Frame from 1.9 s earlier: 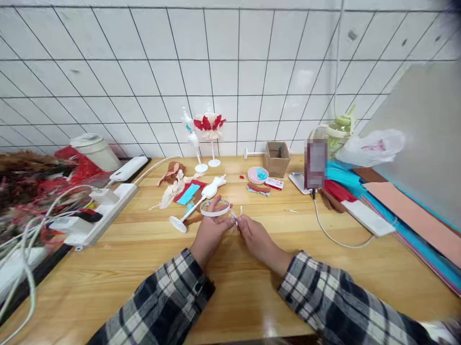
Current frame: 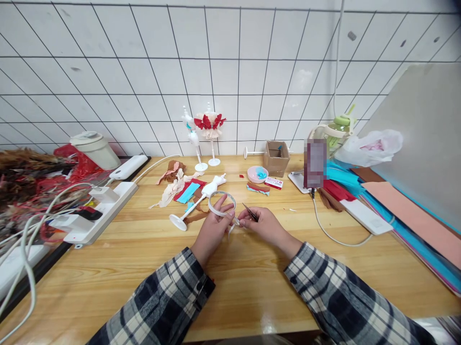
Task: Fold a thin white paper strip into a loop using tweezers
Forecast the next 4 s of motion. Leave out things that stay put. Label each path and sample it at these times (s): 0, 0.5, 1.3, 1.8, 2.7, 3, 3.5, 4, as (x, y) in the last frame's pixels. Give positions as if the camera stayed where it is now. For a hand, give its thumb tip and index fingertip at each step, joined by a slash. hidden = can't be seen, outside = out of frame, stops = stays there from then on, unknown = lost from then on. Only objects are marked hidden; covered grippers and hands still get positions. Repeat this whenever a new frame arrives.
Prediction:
left hand: (235, 210)/(228, 195) (237, 213)/(224, 193) (239, 224)/(222, 194) (240, 224)/(221, 195) (238, 220)/(222, 196) (239, 222)/(222, 195) (239, 221)/(220, 195) (236, 219)/(218, 193)
right hand: (239, 222)/(239, 222) (239, 221)/(244, 211) (240, 223)/(244, 213) (240, 223)/(244, 214) (242, 222)/(244, 214) (242, 222)/(244, 215) (243, 222)/(244, 215) (244, 212)/(243, 209)

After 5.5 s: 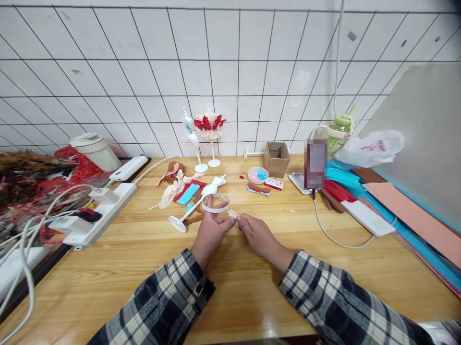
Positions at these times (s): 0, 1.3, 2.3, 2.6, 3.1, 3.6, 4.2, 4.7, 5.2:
dark metal tweezers: (237, 220) (258, 207) (251, 213) (251, 213) (249, 214) (239, 222) stops
right hand: (237, 218)/(238, 230) (253, 209)/(252, 209) (239, 221)/(240, 222) (240, 220)/(240, 221) (239, 222)/(238, 217) (241, 215)/(244, 234) (239, 219)/(241, 230) stops

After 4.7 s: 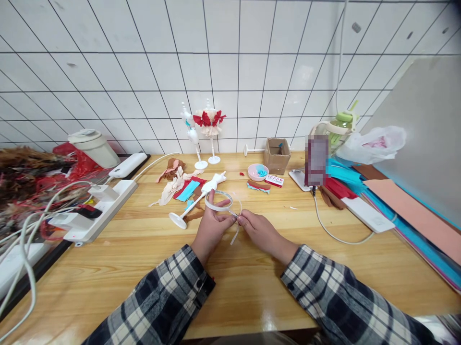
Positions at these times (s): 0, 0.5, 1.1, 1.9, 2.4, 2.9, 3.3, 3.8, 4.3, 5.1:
thin white paper tape roll with loose strip: (219, 201) (220, 201) (221, 202) (229, 206) (226, 207) (223, 207) (220, 206) (222, 208) (223, 210) (217, 206)
dark metal tweezers: (238, 217) (239, 217) (253, 213) (252, 215) (250, 216) (249, 213) (247, 214) (249, 217) (250, 216) (240, 221)
left hand: (238, 216)/(213, 189) (239, 217)/(215, 190) (237, 219)/(216, 191) (243, 217)/(227, 194) (236, 211)/(224, 192) (240, 217)/(219, 191) (237, 215)/(216, 188) (238, 217)/(218, 188) (240, 220)/(221, 189) (232, 212)/(211, 189)
right hand: (238, 218)/(240, 226) (238, 217)/(241, 226) (244, 213)/(250, 222) (241, 217)/(240, 221) (238, 219)/(241, 226) (239, 218)/(237, 224) (238, 219)/(237, 221) (238, 221)/(234, 212) (238, 219)/(232, 209) (243, 213)/(244, 230)

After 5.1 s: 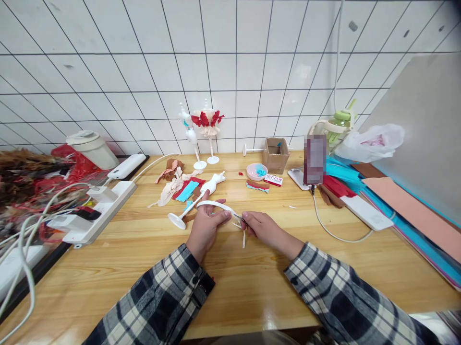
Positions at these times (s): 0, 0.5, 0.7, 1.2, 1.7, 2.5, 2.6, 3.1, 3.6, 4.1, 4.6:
dark metal tweezers: (240, 220) (241, 218) (239, 217) (240, 217) (241, 218) (241, 217) (241, 217) (241, 217) (245, 211) (241, 218) (240, 218)
left hand: (231, 212)/(210, 189) (235, 215)/(213, 190) (236, 214)/(213, 190) (236, 216)/(212, 189) (237, 216)/(213, 189) (234, 214)/(212, 190) (233, 213)/(210, 189) (236, 215)/(212, 190) (234, 215)/(212, 190) (235, 215)/(213, 187) (238, 218)/(217, 188)
right hand: (242, 212)/(243, 230) (242, 211)/(241, 227) (239, 215)/(240, 226) (237, 216)/(242, 228) (239, 216)/(242, 227) (241, 215)/(244, 227) (241, 215)/(244, 228) (240, 216)/(243, 228) (244, 211)/(250, 223) (242, 216)/(243, 227) (239, 218)/(241, 225)

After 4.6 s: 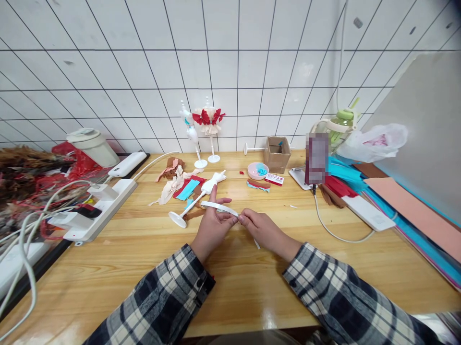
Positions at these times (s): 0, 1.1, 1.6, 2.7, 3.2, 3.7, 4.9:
dark metal tweezers: (241, 217) (240, 216) (269, 205) (251, 212) stops
right hand: (239, 217)/(241, 224) (240, 216)/(243, 223) (268, 205)/(271, 211) (241, 216)/(244, 222) (240, 217)/(239, 223) (240, 217)/(238, 218) (241, 213)/(239, 210)

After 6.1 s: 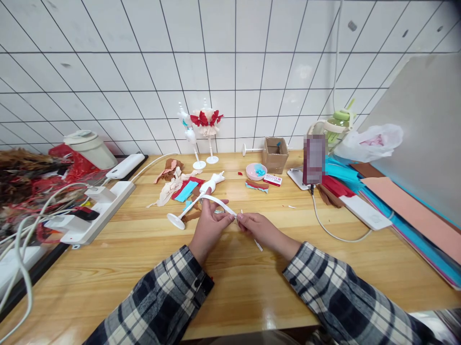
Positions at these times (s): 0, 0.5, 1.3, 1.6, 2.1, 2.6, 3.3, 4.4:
dark metal tweezers: (239, 218) (240, 221) (241, 221) (240, 221) (240, 219) (242, 221) (265, 221) (253, 208)
right hand: (236, 214)/(245, 231) (237, 213)/(248, 228) (237, 216)/(244, 234) (236, 218)/(246, 232) (236, 216)/(249, 230) (239, 210)/(245, 230) (258, 209)/(263, 238) (241, 214)/(241, 216)

